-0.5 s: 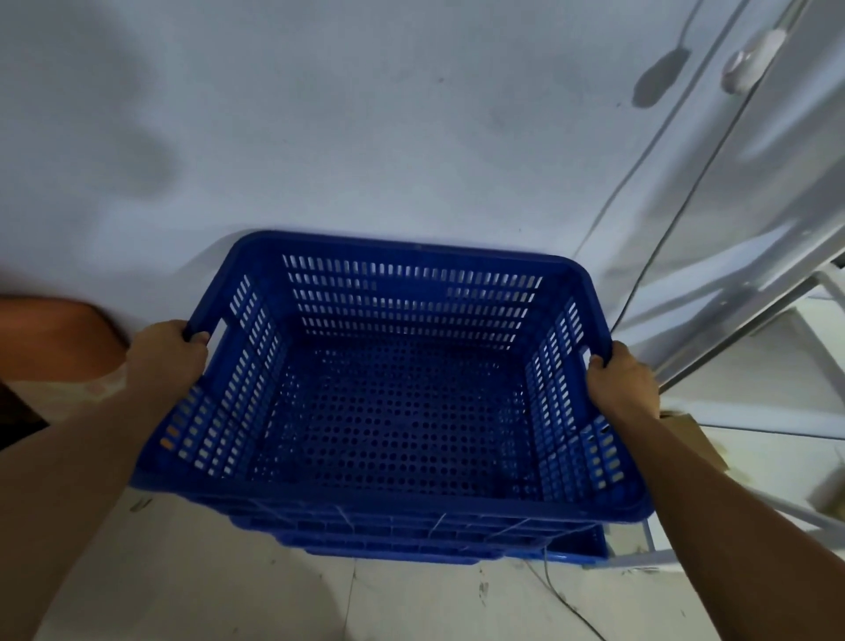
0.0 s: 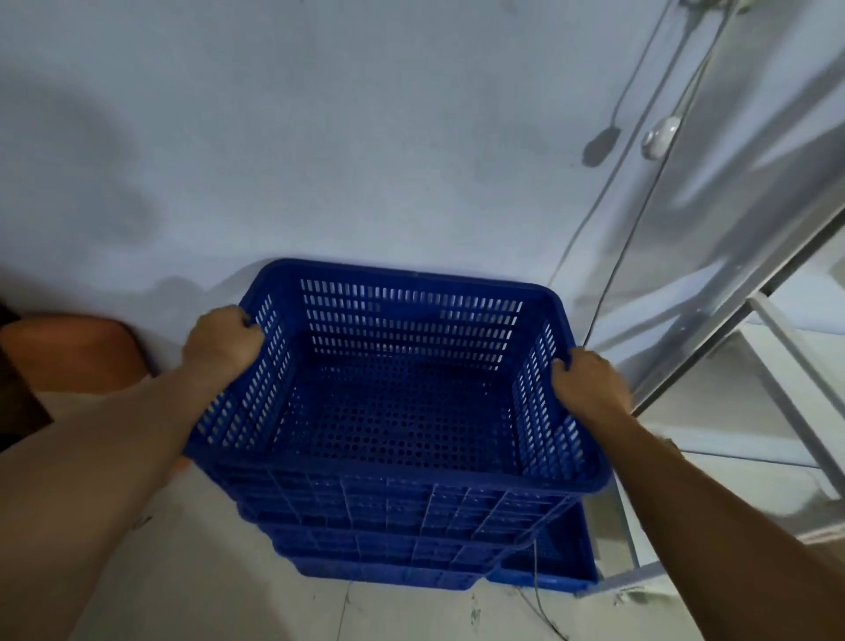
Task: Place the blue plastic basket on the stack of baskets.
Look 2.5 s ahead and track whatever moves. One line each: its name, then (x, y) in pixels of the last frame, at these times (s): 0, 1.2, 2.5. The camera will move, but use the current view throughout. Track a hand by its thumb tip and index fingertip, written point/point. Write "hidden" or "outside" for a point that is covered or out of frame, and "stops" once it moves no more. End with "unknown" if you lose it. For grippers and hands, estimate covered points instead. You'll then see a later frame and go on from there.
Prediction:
blue plastic basket: (403, 386) (389, 382) (382, 391)
left hand: (252, 328)/(249, 332) (389, 415)/(379, 448) (385, 430)/(372, 466)
right hand: (559, 356)/(566, 367) (423, 419)/(428, 447) (414, 440)/(420, 479)

